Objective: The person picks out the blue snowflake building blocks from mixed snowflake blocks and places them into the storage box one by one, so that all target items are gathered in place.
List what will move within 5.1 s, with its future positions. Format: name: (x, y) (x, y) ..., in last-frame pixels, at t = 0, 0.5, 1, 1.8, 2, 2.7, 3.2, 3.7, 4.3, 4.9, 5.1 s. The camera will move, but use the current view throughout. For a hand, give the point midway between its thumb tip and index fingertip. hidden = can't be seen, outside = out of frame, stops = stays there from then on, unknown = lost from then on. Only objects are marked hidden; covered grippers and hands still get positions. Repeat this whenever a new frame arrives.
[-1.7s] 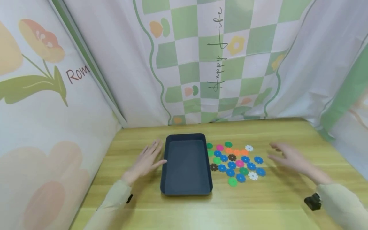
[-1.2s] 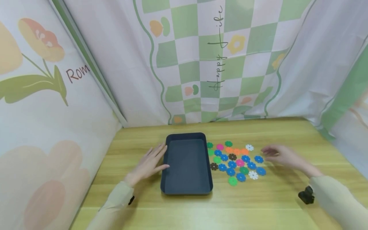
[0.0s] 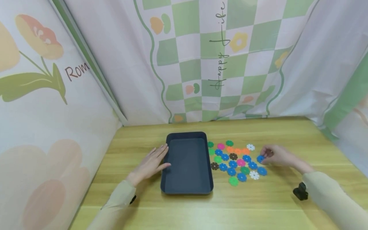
blue snowflake block: (260, 158) (261, 158) (254, 154) (218, 158) (209, 160) (188, 172) (182, 176) (180, 179) (177, 182) stops
right hand: (268, 160) (270, 156) (263, 152) (229, 155) (219, 157) (198, 168) (191, 172) (189, 176) (188, 177) (194, 170) (201, 165)

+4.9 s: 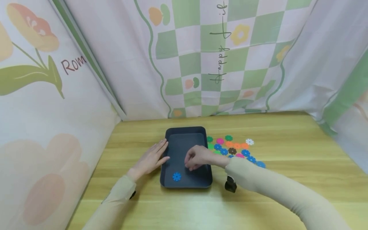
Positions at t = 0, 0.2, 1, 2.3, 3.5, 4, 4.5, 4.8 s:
blue snowflake block: (260, 164) (260, 164) (260, 164) (260, 165) (262, 166) (252, 158) (231, 152) (215, 152)
right hand: (194, 165) (200, 160) (241, 151) (269, 165) (270, 164) (262, 158) (241, 152) (226, 151)

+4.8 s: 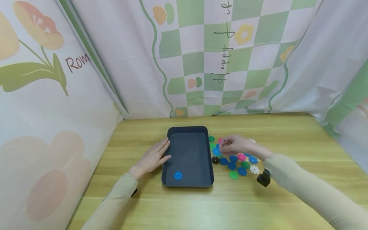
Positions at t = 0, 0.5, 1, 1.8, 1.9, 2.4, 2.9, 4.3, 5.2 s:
blue snowflake block: (217, 151) (197, 152) (187, 162) (179, 166) stops
right hand: (228, 151) (208, 151) (197, 159) (190, 164) (189, 164) (188, 164) (188, 164) (223, 147) (261, 157)

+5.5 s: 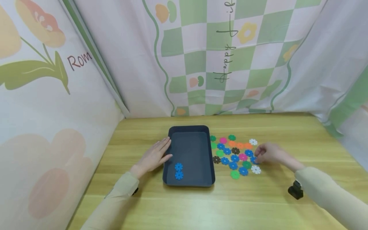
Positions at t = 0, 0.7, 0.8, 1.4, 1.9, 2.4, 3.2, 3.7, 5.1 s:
blue snowflake block: (255, 160) (255, 160) (255, 160) (252, 156) (237, 149) (213, 145) (187, 153) (181, 158) (179, 159)
right hand: (263, 160) (264, 160) (265, 159) (262, 155) (245, 147) (222, 142) (196, 149) (190, 154) (189, 154)

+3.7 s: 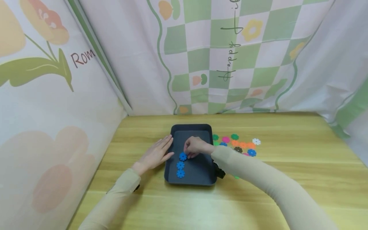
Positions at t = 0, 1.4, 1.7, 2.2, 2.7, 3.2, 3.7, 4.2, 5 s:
blue snowflake block: (252, 153) (252, 153) (252, 153) (252, 153) (252, 153) (252, 153) (251, 152) (253, 152) (245, 145)
right hand: (193, 153) (191, 153) (193, 150) (214, 141) (244, 146) (260, 150) (260, 154) (262, 154) (255, 145)

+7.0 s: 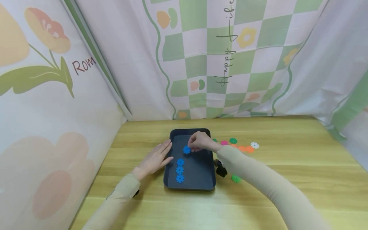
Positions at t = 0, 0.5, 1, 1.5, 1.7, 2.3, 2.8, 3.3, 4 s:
blue snowflake block: (187, 150) (182, 153) stops
right hand: (196, 147) (191, 149) (191, 151) (190, 151) (190, 151) (195, 147) (218, 142) (242, 155) (253, 173)

